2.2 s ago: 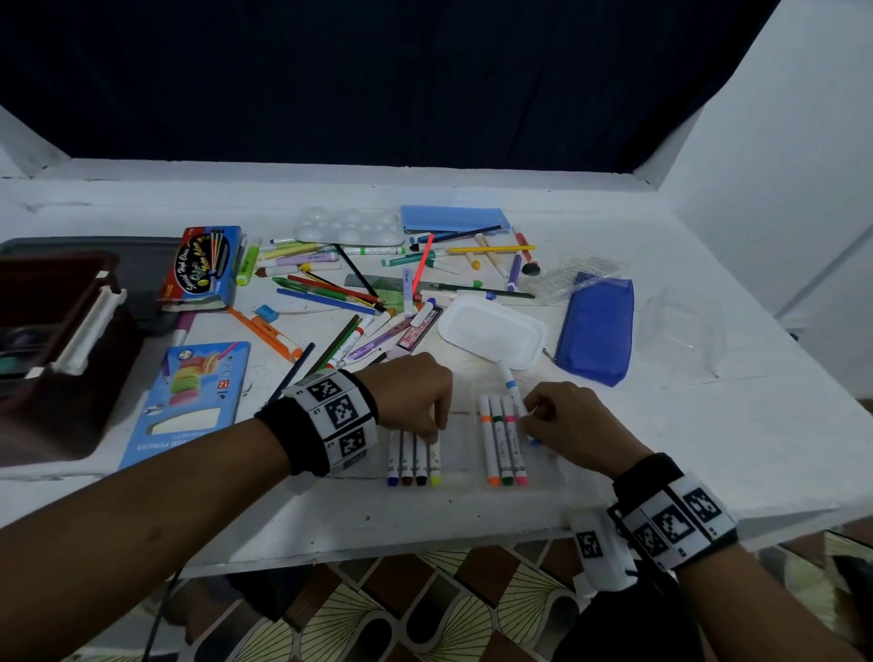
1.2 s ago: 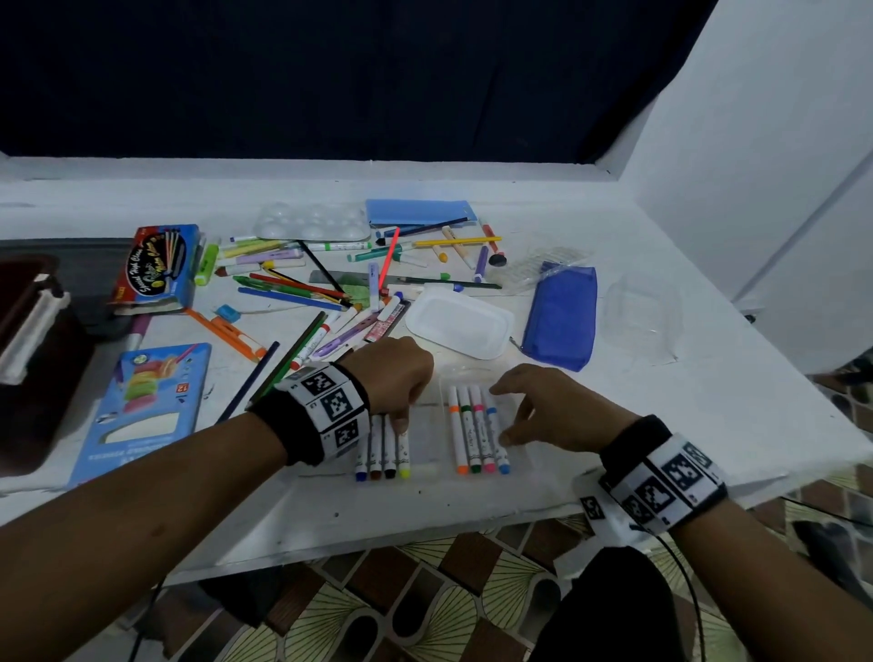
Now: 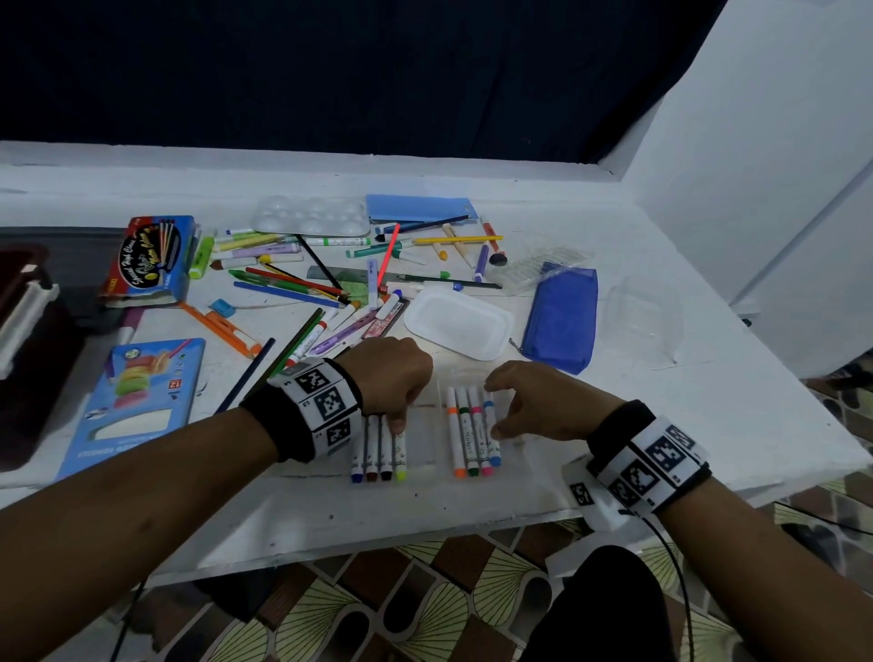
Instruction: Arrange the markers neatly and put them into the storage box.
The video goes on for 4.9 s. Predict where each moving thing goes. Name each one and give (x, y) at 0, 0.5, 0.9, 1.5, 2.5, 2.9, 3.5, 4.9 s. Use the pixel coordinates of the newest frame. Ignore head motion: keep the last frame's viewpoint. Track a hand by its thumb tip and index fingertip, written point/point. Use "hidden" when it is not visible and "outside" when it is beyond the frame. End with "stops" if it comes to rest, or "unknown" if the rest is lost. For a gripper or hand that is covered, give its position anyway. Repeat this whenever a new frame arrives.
white marker with light green band: (340, 240) (340, 240) (340, 240) (340, 240) (340, 240) (340, 240) (340, 240) (340, 197)
white paint palette: (311, 216) (311, 216) (311, 216) (311, 216) (311, 216) (311, 216) (311, 216) (312, 176)
left hand: (404, 428)/(408, 399) (402, 429)/(404, 401) (401, 430)/(402, 405) (397, 428)/(402, 402) (406, 405)/(410, 388) (313, 304)/(313, 317) (241, 237)/(243, 237) (238, 225)/(250, 226)
right hand: (488, 429)/(482, 384) (493, 447)/(479, 387) (490, 450)/(478, 389) (491, 456)/(478, 393) (494, 449)/(482, 405) (403, 317)/(407, 306) (349, 239)/(355, 238) (352, 196)/(360, 195)

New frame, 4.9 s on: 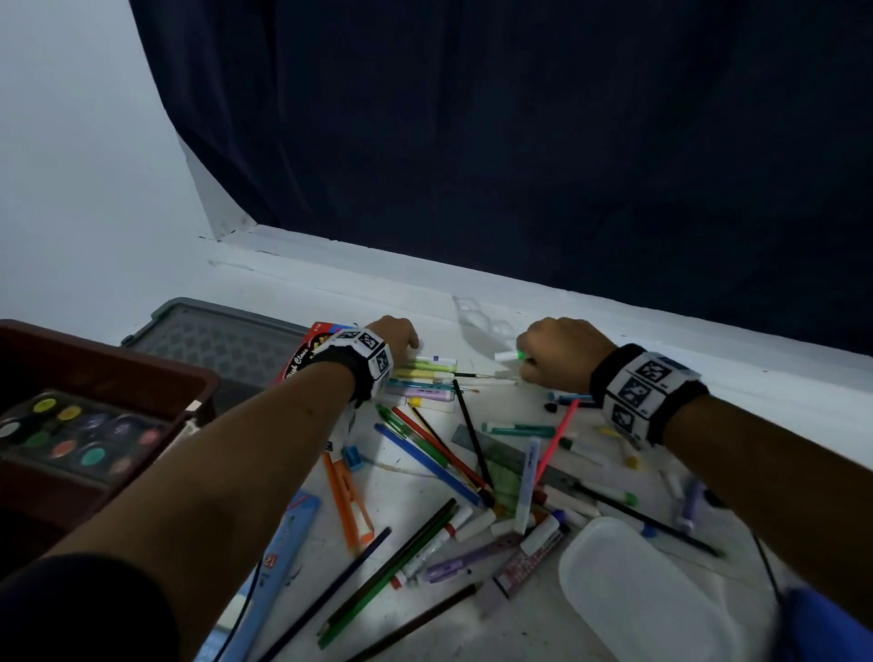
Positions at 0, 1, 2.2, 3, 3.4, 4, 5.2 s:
white marker with light green band: (518, 356) (600, 533) outside outside outside outside outside
white marker with purple band: hidden (472, 524) outside outside outside outside outside
white paint palette: (494, 325) (522, 396) stops
left hand: (401, 351)/(413, 351) (463, 539)/(456, 534) outside outside outside outside outside
right hand: (534, 363)/(544, 363) (599, 573)/(588, 530) outside outside outside outside outside

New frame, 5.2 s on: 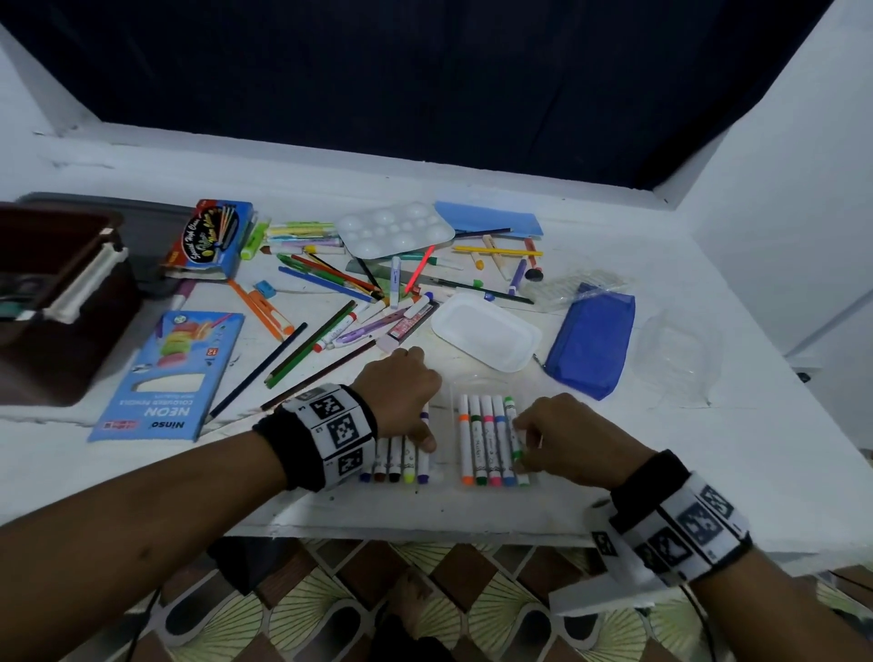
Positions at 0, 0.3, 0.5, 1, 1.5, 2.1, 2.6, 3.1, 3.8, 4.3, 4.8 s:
white marker with dark red band: hidden hidden hidden hidden (232, 210) (232, 210) (236, 205) (246, 210) (177, 139) (185, 179) (310, 264)
white paint palette: (394, 229) (394, 229) (394, 229) (389, 223) (386, 169) (359, 235) (387, 227) stops
red and blue colored pencil box: (210, 238) (210, 238) (210, 238) (213, 222) (205, 198) (305, 214) (297, 241) (308, 247) (334, 229) stops
left hand: (436, 448)/(421, 398) (437, 402)/(427, 367) (375, 327)/(367, 317) (260, 275)/(221, 262) (207, 235)/(191, 237) (286, 242)/(284, 242) (232, 219)/(224, 231) (245, 225)/(222, 220) (179, 160)/(161, 160) (186, 208)/(176, 212) (304, 292)/(292, 295)
right hand: (508, 456)/(514, 434) (470, 382)/(476, 365) (426, 324)/(437, 321) (347, 261)/(371, 241) (408, 142)/(404, 157) (376, 269)/(368, 257) (334, 236)/(329, 234) (337, 260)/(316, 249) (267, 284)/(276, 296) (292, 313)/(297, 301) (410, 319)/(397, 296)

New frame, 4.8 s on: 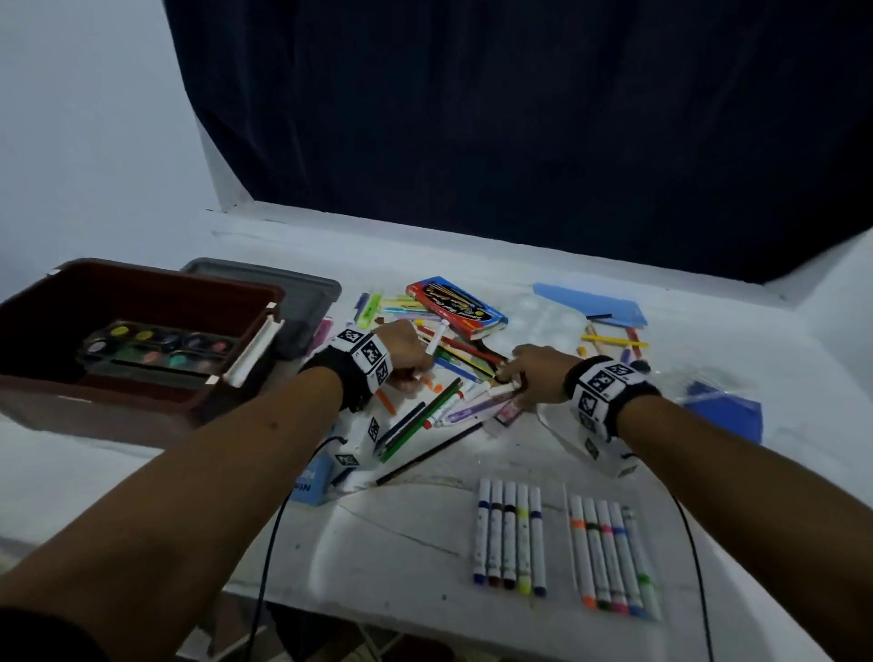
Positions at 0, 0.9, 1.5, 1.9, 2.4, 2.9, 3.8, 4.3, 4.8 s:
white marker with dark red band: (434, 345) (456, 366) (481, 362) (444, 338) (437, 344) (405, 359) (548, 495) (548, 542) (579, 514)
white marker with red band: (445, 408) (445, 408) (445, 408) (445, 408) (445, 408) (442, 415) (675, 497) (650, 569) (653, 568)
white paint palette: (543, 329) (549, 352) (557, 369) (553, 338) (609, 375) (616, 383) stops
left hand: (422, 369)/(415, 373) (449, 380)/(441, 392) (482, 379)/(465, 388) (445, 350)/(430, 367) (439, 361)/(416, 364) (400, 376)/(390, 391) (546, 528)/(557, 456) (555, 538)/(547, 489) (574, 484)/(562, 465)
right hand: (516, 404)/(501, 378) (591, 385)/(584, 376) (568, 414)/(591, 396) (548, 363)/(553, 361) (615, 414)/(609, 391) (458, 409)/(453, 408) (676, 520)/(680, 534) (657, 558)/(651, 569) (656, 560)/(653, 572)

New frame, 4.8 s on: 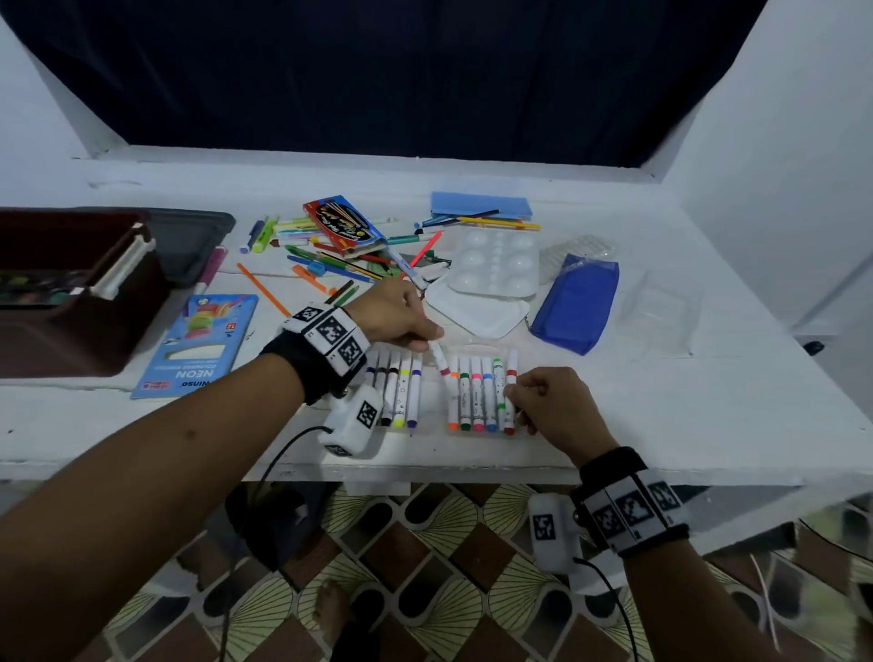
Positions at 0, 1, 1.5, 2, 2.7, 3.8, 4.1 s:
white marker with dark red band: (438, 355) (431, 382) (426, 388) (426, 390) (427, 395) stops
left hand: (436, 335)/(420, 319) (429, 394)/(414, 395) (435, 405)/(433, 355) stops
right hand: (508, 382)/(509, 393) (513, 386)/(515, 399) (513, 386)/(515, 397) (515, 383)/(517, 390) (508, 392)/(511, 370) (502, 431)/(497, 368) (500, 429)/(492, 372)

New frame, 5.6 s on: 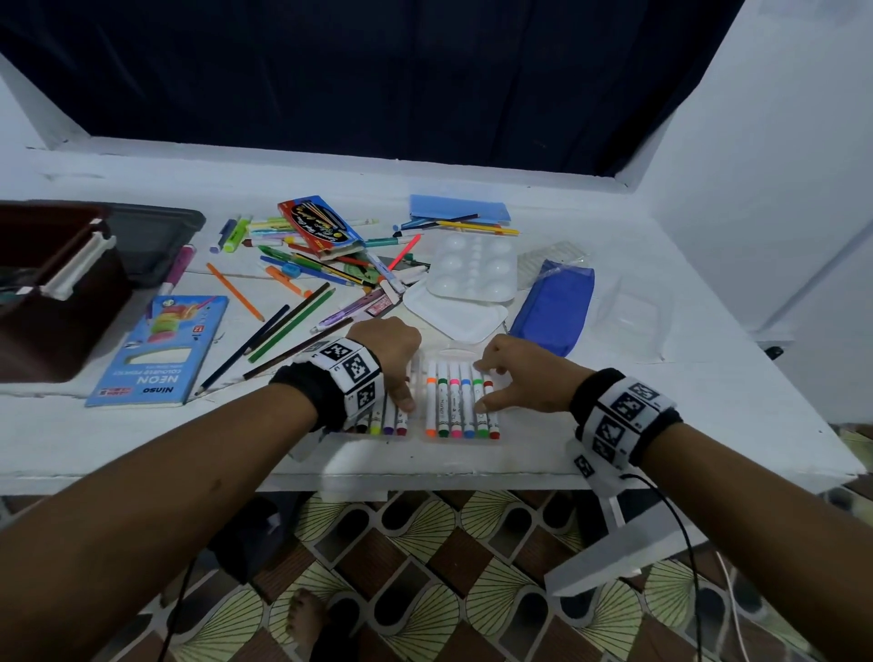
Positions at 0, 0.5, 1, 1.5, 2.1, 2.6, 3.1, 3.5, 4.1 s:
clear plastic marker case: (419, 397) (419, 397) (418, 394) (425, 386) (459, 405) (447, 401) stops
white marker with purple band: (391, 408) (391, 408) (391, 408) (402, 381) hidden hidden hidden hidden hidden
white marker with dark red band: (404, 401) (403, 399) (404, 396) (408, 384) hidden hidden hidden hidden hidden
left hand: (412, 409)/(402, 360) (416, 410)/(393, 364) (336, 381)/(312, 377) (381, 331)/(371, 313) (506, 418)/(478, 363) (454, 413)/(466, 354) stops
right hand: (474, 404)/(473, 366) (474, 410)/(474, 377) (500, 408)/(507, 422) (495, 406)/(502, 415) (523, 415)/(522, 425) (490, 441)/(487, 451) (487, 432)/(485, 447) (497, 390)/(489, 391) (501, 387)/(492, 399)

